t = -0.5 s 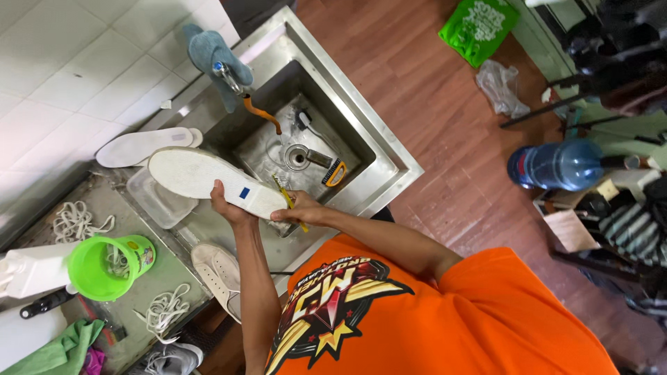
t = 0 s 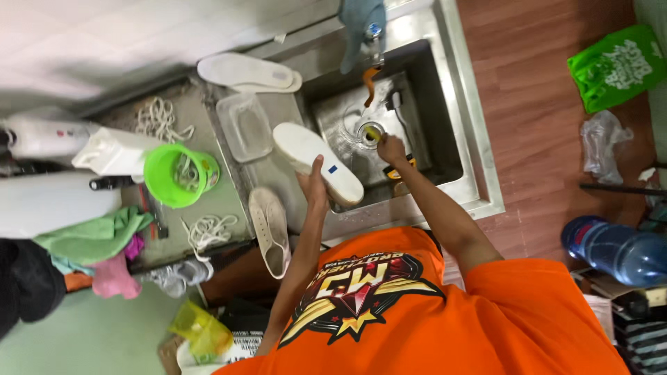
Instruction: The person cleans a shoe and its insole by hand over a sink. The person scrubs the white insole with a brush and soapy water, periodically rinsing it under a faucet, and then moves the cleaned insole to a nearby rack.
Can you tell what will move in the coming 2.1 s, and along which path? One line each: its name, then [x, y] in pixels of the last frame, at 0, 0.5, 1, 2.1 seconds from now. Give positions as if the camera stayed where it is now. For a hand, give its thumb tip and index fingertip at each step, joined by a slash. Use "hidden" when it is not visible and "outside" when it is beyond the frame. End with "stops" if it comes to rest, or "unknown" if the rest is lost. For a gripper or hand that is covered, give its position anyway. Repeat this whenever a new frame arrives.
white shoe with blue sole label: [317, 162] [316, 149] [315, 142] [308, 174]
small yellow brush: [375, 135] [374, 122] [373, 116] hidden
left hand: [322, 150]/[303, 154] [317, 140]/[309, 140] [312, 133]/[310, 133] [304, 167]/[304, 167]
right hand: [378, 136]/[378, 142] [377, 129]/[375, 127] [373, 120]/[375, 116] unknown

